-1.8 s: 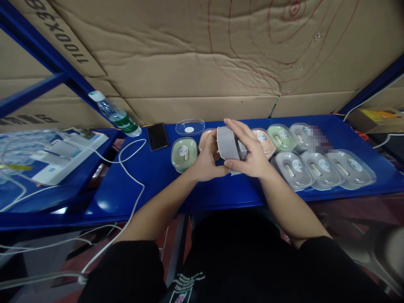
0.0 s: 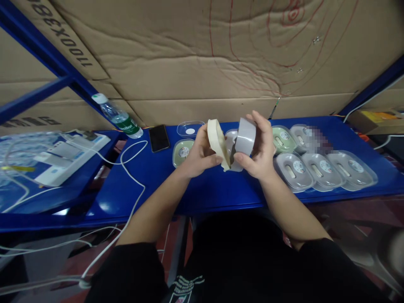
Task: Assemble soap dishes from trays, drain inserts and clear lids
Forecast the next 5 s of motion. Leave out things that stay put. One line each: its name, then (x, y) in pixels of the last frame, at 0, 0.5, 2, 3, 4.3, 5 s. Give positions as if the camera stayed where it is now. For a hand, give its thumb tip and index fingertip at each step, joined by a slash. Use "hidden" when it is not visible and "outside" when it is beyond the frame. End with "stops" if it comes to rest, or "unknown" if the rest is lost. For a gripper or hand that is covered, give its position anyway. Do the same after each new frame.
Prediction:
gray soap dish tray: (244, 140) (250, 144) (240, 125) hidden (252, 123) (252, 123)
cream drain insert: (217, 143) (206, 117) (213, 115) (217, 121) (222, 126) (219, 127)
gray soap dish tray: (294, 173) (294, 173) (294, 173) (294, 173) (294, 173) (273, 176)
clear soap dish lid: (294, 169) (294, 169) (294, 169) (294, 169) (294, 169) (274, 172)
left hand: (222, 162)/(217, 125) (207, 124)/(210, 89) (210, 104)/(199, 107) (216, 114)/(216, 115) (212, 123)/(208, 126) (253, 174)/(253, 146)
right hand: (233, 160)/(247, 113) (235, 164)/(256, 118) (248, 133)/(253, 132) (223, 127)/(223, 128) (273, 149)/(275, 134) (278, 191)/(264, 165)

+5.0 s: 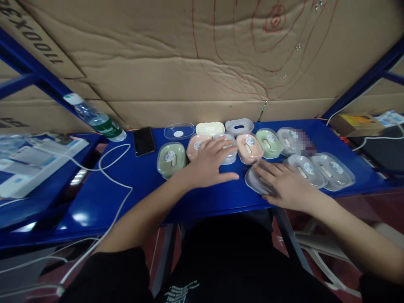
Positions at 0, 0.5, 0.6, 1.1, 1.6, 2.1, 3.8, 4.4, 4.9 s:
gray soap dish tray: (260, 179) (242, 187) (240, 185) (243, 186) (243, 189) (242, 190) (218, 141) (167, 124) (167, 122)
clear soap dish lid: (261, 175) (242, 183) (240, 181) (242, 136) (177, 123) (178, 129) stops
cream drain insert: hidden hidden hidden hidden hidden hidden hidden (209, 110) (212, 129)
left hand: (239, 178)/(240, 149) (239, 208)/(235, 152) (239, 207)/(233, 151) (241, 206)/(243, 156) (241, 209)/(247, 166) (241, 209)/(248, 169) unknown
right hand: (265, 193)/(252, 168) (249, 200)/(230, 174) (246, 201)/(229, 172) (246, 139)/(234, 122) (175, 115)/(175, 114) (178, 121)/(176, 118) (221, 154)/(227, 110) (203, 113)/(202, 92) (204, 131)/(198, 122)

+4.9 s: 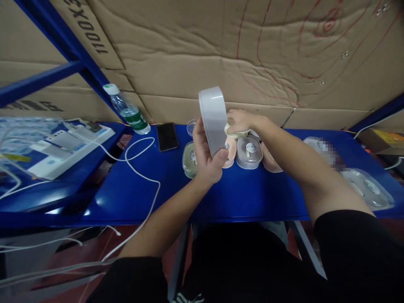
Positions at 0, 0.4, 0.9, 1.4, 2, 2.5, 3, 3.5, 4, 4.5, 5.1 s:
gray soap dish tray: (214, 120) (210, 121) (225, 124) (240, 123) (265, 124) (265, 127) (268, 126) stops
gray soap dish tray: (338, 191) (338, 191) (338, 191) (338, 191) (338, 191) (338, 191) (338, 191) (345, 193) (288, 195) (272, 190) (262, 188)
clear soap dish lid: (339, 186) (339, 186) (339, 186) (339, 186) (339, 186) (339, 186) (339, 186) (343, 188) (283, 190) (296, 155) (200, 124)
left hand: (224, 153)/(206, 116) (222, 155)/(209, 119) (241, 154)/(209, 115) (253, 159)/(221, 118) (253, 167)/(249, 144) (253, 169)/(250, 148) (253, 174)/(253, 156) (258, 181)/(258, 162) (261, 208)/(269, 170) (259, 207)/(263, 161) (260, 206)/(267, 174)
right hand: (227, 132)/(221, 123) (232, 127)/(227, 124) (238, 118)/(234, 116) (251, 140)/(253, 139) (265, 132)/(264, 136) (272, 127)/(272, 122) (345, 177)/(336, 161) (325, 209)/(312, 186) (268, 210)/(266, 179) (306, 160)/(299, 149) (206, 114)/(212, 121)

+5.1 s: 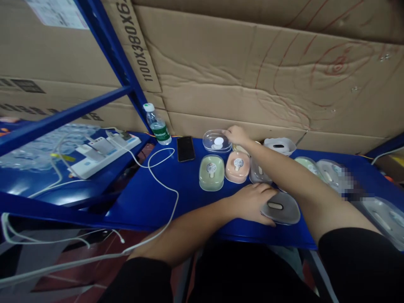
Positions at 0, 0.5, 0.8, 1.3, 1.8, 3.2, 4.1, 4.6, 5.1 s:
gray soap dish tray: (280, 208) (279, 209) (278, 208) (278, 207) (286, 205) (237, 150) (246, 154) (253, 156) (266, 157)
clear soap dish lid: (217, 141) (220, 146) (220, 145) (220, 145) (230, 145) stops
cream drain insert: hidden hidden hidden hidden hidden (254, 134) (249, 147) hidden hidden
left hand: (274, 228)/(281, 195) (274, 226)/(281, 196) (273, 226)/(281, 196) (275, 232)/(280, 195) (269, 224)/(280, 191) (240, 168)/(230, 147) (248, 170)/(240, 151) (258, 176)/(242, 150) (274, 185)/(248, 147)
right hand: (223, 132)/(227, 139) (227, 140)/(233, 138) (231, 140)/(232, 140) (231, 136)/(234, 136) (271, 158)/(268, 155) (261, 141)/(255, 133) (254, 149)/(248, 145) unknown

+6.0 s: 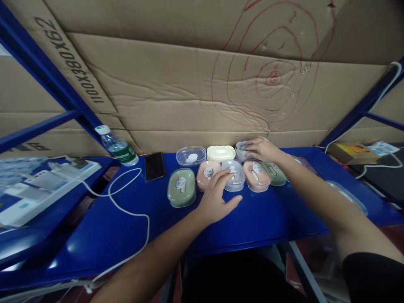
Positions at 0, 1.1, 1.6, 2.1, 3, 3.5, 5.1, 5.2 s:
gray soap dish tray: (348, 199) (298, 214) (239, 188) (228, 188) (227, 198) (229, 196) (276, 144) (277, 141)
clear soap dish lid: (349, 195) (299, 210) (244, 184) (252, 162) (188, 154) (188, 155) hidden (206, 158)
left hand: (238, 196)/(236, 174) (255, 229)/(256, 193) (238, 215)/(211, 160) (235, 198)/(216, 160) (248, 221)/(229, 165) (249, 220)/(230, 166) (234, 159)/(234, 132) (230, 160)/(233, 139)
right hand: (246, 155)/(242, 149) (302, 230)/(284, 194) (240, 210)/(232, 162) (249, 167)/(243, 141) (189, 147)/(190, 145) (197, 146)/(199, 146) (276, 143)/(290, 125) (276, 143)/(292, 128)

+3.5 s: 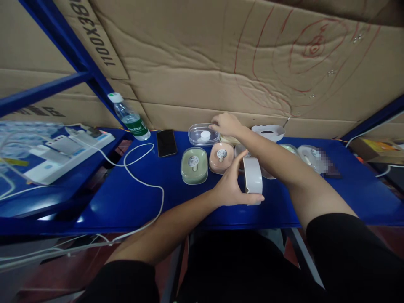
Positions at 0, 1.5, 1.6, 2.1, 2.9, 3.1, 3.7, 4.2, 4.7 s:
gray soap dish tray: (252, 177) (303, 130) (304, 126) (287, 126) (270, 130) (278, 132) stops
clear soap dish lid: (203, 134) hidden (234, 133) stops
cream drain insert: hidden (260, 124) (256, 129) (251, 135) (260, 135) stops
green soap dish tray: (194, 167) (194, 167) (194, 167) (194, 167) (194, 167) (198, 170) (187, 167) (189, 163) (235, 156)
clear soap dish lid: (194, 162) (194, 162) (194, 162) (194, 162) (194, 162) (199, 162) (189, 162) (191, 158) (228, 150)
left hand: (265, 203)/(248, 149) (250, 143)/(253, 114) (245, 144)/(250, 122) (239, 141)/(241, 133) (229, 147)/(228, 130) (211, 158)/(202, 143) (199, 172)/(190, 145) (199, 169)/(191, 142) (234, 172)/(228, 127)
right hand: (210, 126)/(212, 126) (302, 129)/(320, 110) (301, 129)/(321, 114) (286, 133)/(301, 118) (278, 135)/(279, 123) (274, 143)/(274, 134) (265, 151)/(262, 144) (264, 153)/(260, 146) (251, 174)/(250, 141)

